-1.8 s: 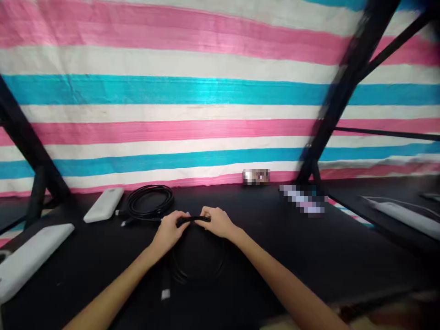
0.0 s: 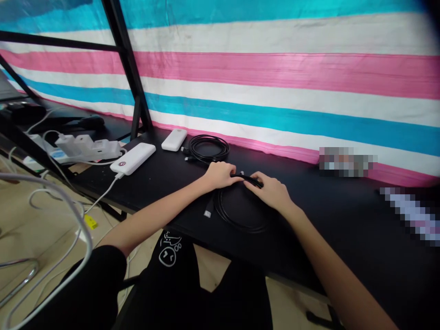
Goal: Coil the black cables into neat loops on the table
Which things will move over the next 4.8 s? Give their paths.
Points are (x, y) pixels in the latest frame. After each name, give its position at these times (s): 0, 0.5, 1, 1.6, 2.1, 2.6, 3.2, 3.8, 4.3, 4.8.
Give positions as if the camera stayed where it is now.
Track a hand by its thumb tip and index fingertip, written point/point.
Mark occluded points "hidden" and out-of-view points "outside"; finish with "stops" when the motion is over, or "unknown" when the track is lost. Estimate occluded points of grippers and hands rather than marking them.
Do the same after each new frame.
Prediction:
black coiled cable: (243, 204) (242, 203) (253, 189) (254, 189) (251, 200) (248, 215) (250, 215) (248, 176) (257, 171) (259, 167)
left hand: (243, 178)/(232, 175) (244, 175)/(233, 178) (247, 161)/(240, 162) (251, 161)/(249, 172) (250, 170)/(243, 180) (253, 190)/(244, 191) (250, 186)/(235, 187) (236, 162)/(232, 168) (248, 171)/(243, 170) (256, 178)/(258, 175)
right hand: (246, 182)/(250, 182) (250, 177)/(252, 182) (268, 164)/(268, 168) (269, 164)/(268, 166) (260, 175)/(263, 155) (246, 189)/(247, 186) (250, 184)/(253, 188) (264, 176)/(260, 173) (280, 166)/(275, 165) (253, 177)/(246, 170)

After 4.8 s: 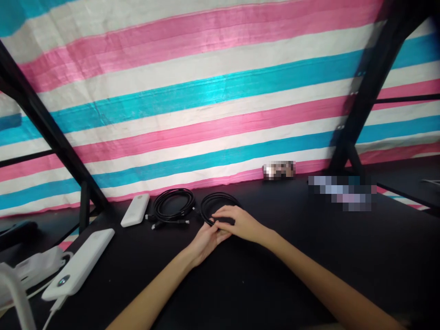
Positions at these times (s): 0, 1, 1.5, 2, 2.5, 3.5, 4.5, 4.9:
black coiled cable: (220, 209) (220, 203) (221, 205) (222, 208) (222, 208) (225, 211) (225, 203) (225, 199)
left hand: (223, 221)/(224, 216) (222, 223)/(231, 227) (209, 217)/(203, 205) (208, 216)/(201, 207) (212, 219)/(199, 202) (219, 224)/(214, 212) (217, 223)/(222, 223) (221, 227)/(226, 227)
right hand: (218, 222)/(211, 217) (229, 216)/(223, 213) (227, 223)/(219, 221) (239, 202)/(242, 198) (237, 211)/(236, 200) (241, 207)/(236, 197) (224, 221)/(227, 219) (228, 215)/(229, 216)

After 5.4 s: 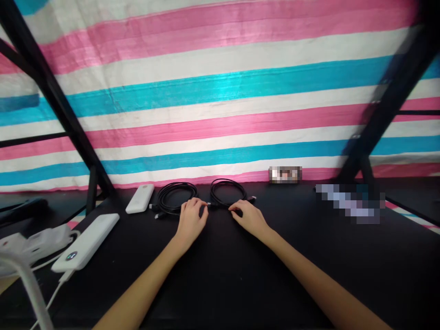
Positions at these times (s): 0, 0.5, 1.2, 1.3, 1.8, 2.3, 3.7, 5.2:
black coiled cable: (177, 197) (176, 196) (170, 185) (179, 186) (217, 216) (220, 208) (213, 201) (193, 193)
left hand: (206, 208)/(208, 207) (190, 203)/(189, 203) (174, 195)/(178, 192) (181, 198)/(184, 194) (227, 225)/(221, 229) (201, 199)/(196, 192) (173, 190)/(180, 196) (171, 188)/(171, 191)
right hand: (235, 211)/(230, 211) (232, 215)/(229, 215) (227, 212)/(227, 210) (229, 203)/(226, 206) (228, 202)/(227, 200) (236, 194)/(233, 186) (246, 188)/(243, 190) (228, 208)/(224, 207)

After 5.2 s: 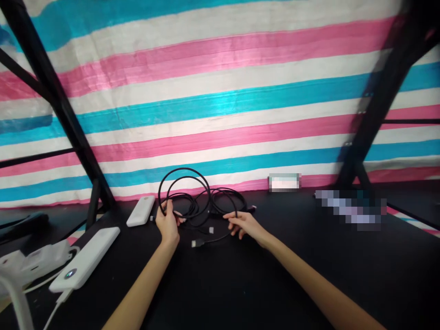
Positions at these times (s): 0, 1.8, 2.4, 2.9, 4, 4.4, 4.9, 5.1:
black coiled cable: (194, 204) (223, 233) stops
left hand: (172, 199)/(172, 202) (205, 218)/(203, 224) stops
right hand: (229, 218)/(225, 217) (236, 210)/(231, 215) stops

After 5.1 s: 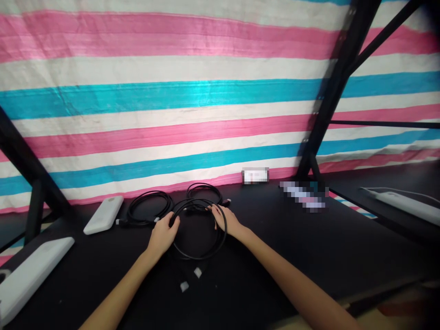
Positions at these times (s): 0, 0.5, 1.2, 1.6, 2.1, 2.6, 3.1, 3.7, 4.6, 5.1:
black coiled cable: (199, 229) (198, 229) (199, 228) (199, 230) (199, 236) (190, 231) (183, 218) (193, 216) (195, 226) (192, 219)
left hand: (179, 217)/(178, 223) (176, 214)/(176, 222) (179, 216)/(178, 219) (178, 218)/(179, 211) (181, 220)/(178, 222) (172, 209)/(172, 215) (155, 200)/(157, 210) (164, 203)/(167, 212) (175, 210)/(174, 218) (160, 200)/(164, 210)
right hand: (212, 207)/(208, 211) (211, 205)/(206, 211) (209, 205)/(208, 218) (208, 209)/(210, 221) (206, 214)/(207, 224) (204, 208)/(205, 220) (211, 200)/(208, 206) (220, 191)/(215, 196) (214, 198)/(208, 204) (217, 195)/(211, 196)

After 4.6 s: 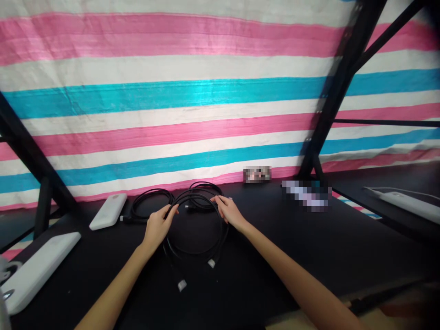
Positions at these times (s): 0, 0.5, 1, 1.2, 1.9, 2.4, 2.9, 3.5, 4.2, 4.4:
black coiled cable: (197, 224) (194, 216) (199, 221) (199, 220) (200, 223) (198, 228) (197, 240) (198, 235) (205, 230) (209, 236)
left hand: (178, 207)/(177, 215) (163, 197)/(167, 207) (175, 204)/(178, 207) (176, 205)/(179, 207) (179, 208)/(183, 204) (183, 210)/(186, 210) (188, 215)/(189, 214) (184, 213)/(178, 202) (189, 213)/(188, 215) (192, 216)/(193, 218)
right hand: (216, 196)/(210, 202) (219, 193)/(213, 194) (219, 192)/(214, 192) (215, 192)/(211, 190) (220, 190)/(202, 203) (211, 199)/(203, 202) (205, 216)/(205, 201) (207, 203)/(201, 198) (212, 206)/(210, 198) (211, 207)/(211, 208)

